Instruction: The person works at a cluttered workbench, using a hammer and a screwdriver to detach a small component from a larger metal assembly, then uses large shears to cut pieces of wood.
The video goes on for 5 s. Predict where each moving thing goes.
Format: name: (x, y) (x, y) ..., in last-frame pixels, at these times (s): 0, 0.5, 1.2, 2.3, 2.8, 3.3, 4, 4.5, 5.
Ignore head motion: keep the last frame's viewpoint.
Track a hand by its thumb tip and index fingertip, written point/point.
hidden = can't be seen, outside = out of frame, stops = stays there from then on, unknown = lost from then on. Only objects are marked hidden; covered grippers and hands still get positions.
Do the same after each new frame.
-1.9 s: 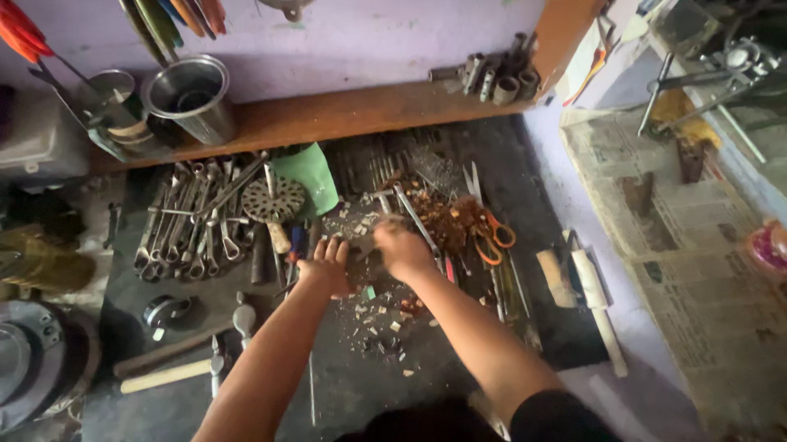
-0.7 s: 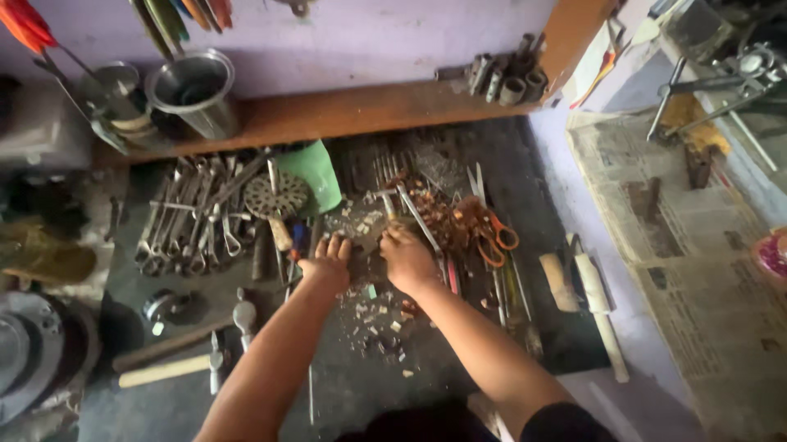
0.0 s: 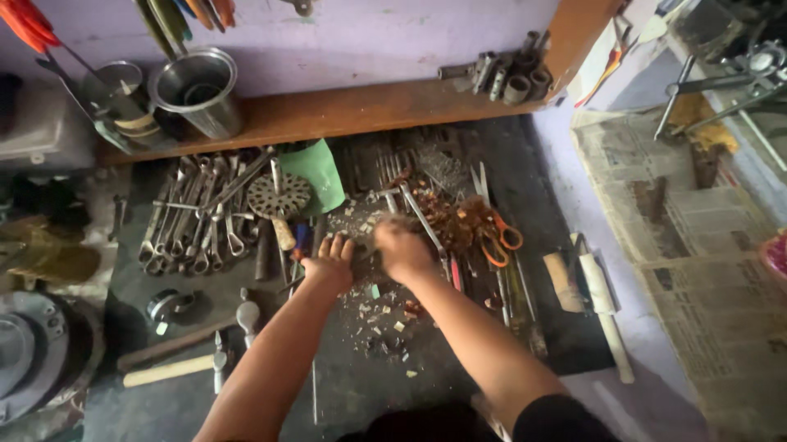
right hand: (381, 241)/(378, 240) (387, 240)/(385, 236) (399, 234)/(398, 225) (389, 246)/(390, 241) (404, 230)/(404, 234) (394, 241)/(388, 243) (388, 245)/(383, 243) (405, 235)/(403, 230) (398, 240)/(390, 241)

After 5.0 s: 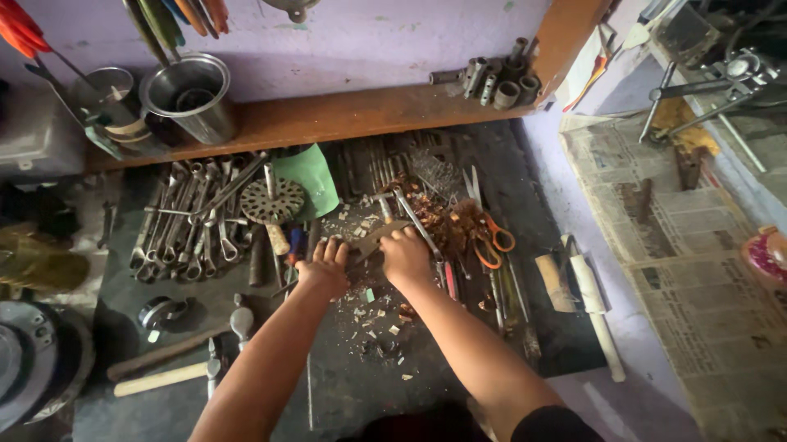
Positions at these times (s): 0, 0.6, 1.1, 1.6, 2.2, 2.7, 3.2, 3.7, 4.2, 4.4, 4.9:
right hand: (395, 245)/(387, 246) (391, 246)/(386, 247) (398, 237)/(393, 239) (393, 247)/(388, 245) (397, 240)/(391, 246) (399, 237)/(396, 238) (393, 240)/(393, 240) (390, 244)/(389, 240) (399, 237)/(396, 237) (389, 245)/(387, 244) (403, 235)/(399, 233)

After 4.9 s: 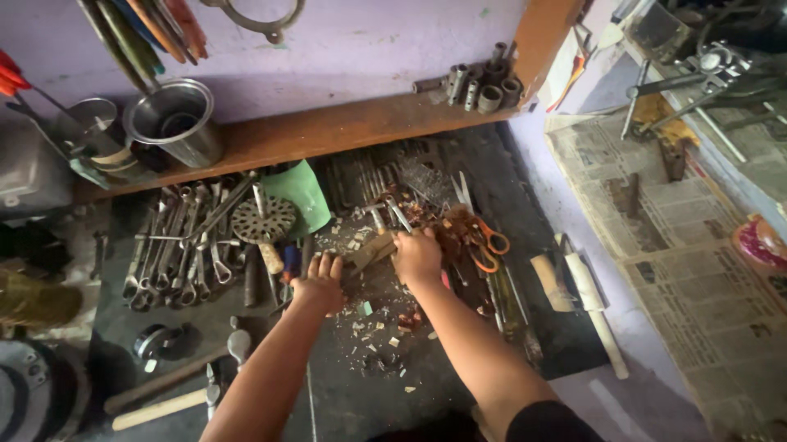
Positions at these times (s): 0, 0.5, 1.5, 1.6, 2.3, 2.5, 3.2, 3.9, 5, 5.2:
small piece of brown sandpaper: hidden (385, 234) (407, 230) (404, 229) (383, 248) (382, 245) hidden hidden hidden hidden
right hand: (395, 243)/(392, 241) (390, 252)/(385, 251) (417, 220)/(403, 218) (413, 220)/(401, 215) (393, 248)/(379, 245) (394, 254)/(381, 249) (405, 240)/(391, 241) (400, 244)/(388, 247) stops

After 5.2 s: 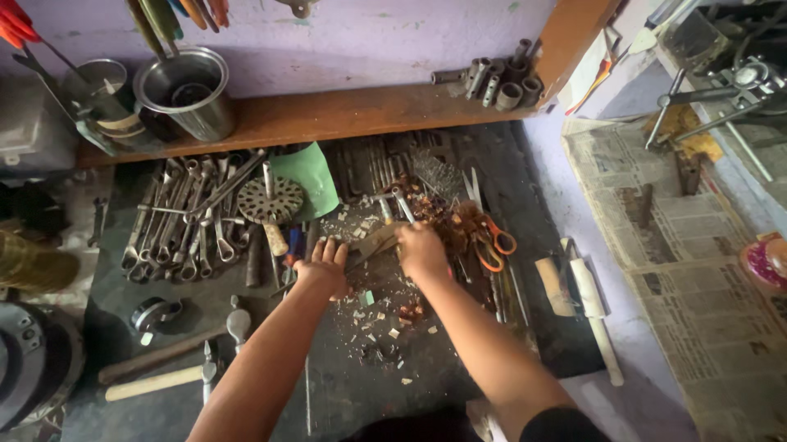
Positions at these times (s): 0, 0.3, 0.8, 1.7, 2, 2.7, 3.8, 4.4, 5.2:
right hand: (406, 242)/(399, 235) (404, 240)/(396, 233) (400, 238)/(394, 236) (397, 245)/(385, 245) (401, 245)/(388, 245) (404, 244)/(396, 241) stops

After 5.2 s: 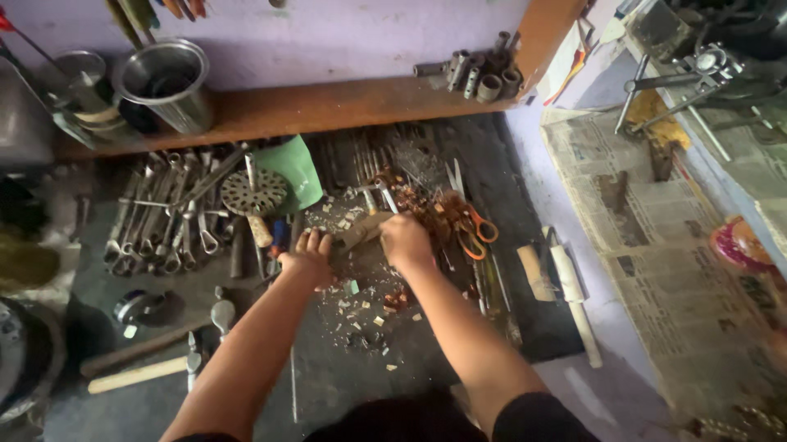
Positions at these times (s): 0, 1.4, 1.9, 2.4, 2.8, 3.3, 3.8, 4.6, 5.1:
right hand: (389, 236)/(379, 230) (384, 246)/(368, 240) (388, 238)/(373, 233) (359, 227)/(346, 226) (373, 223)/(362, 217) (359, 238)/(344, 235) (356, 245)/(339, 244) (373, 234)/(355, 230) (393, 216)/(379, 215)

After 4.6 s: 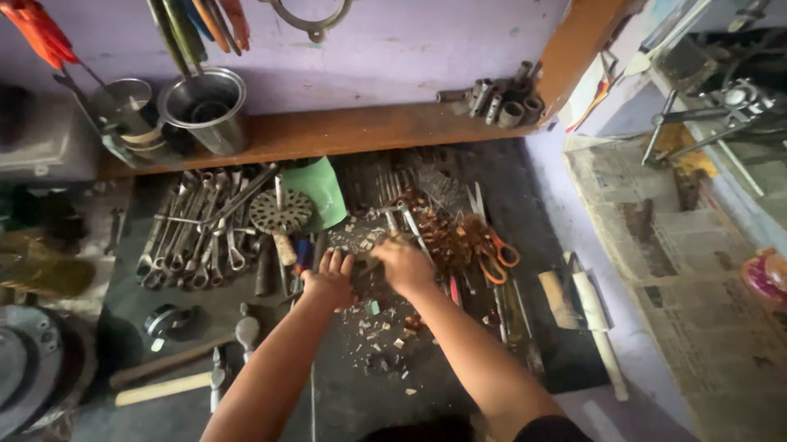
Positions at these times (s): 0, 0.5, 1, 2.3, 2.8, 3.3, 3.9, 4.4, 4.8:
small piece of brown sandpaper: (385, 244) (388, 244) (392, 243) (430, 254) (413, 243) (400, 247) (408, 260) (410, 263) (405, 256)
left hand: (357, 299)/(348, 253) (357, 300)/(349, 254) (358, 299)/(349, 254) (356, 292)/(347, 274) (351, 293)/(343, 276) (348, 291)/(342, 273) (343, 274)/(346, 271) (341, 270)/(343, 270) (343, 266)/(346, 267)
right hand: (396, 257)/(378, 253) (416, 240)/(402, 238) (401, 264)/(383, 252) (428, 246)/(424, 237) (406, 261)/(396, 247) (408, 261)/(396, 254) (405, 257)/(407, 245) (409, 258)/(411, 255) (406, 261)/(400, 256)

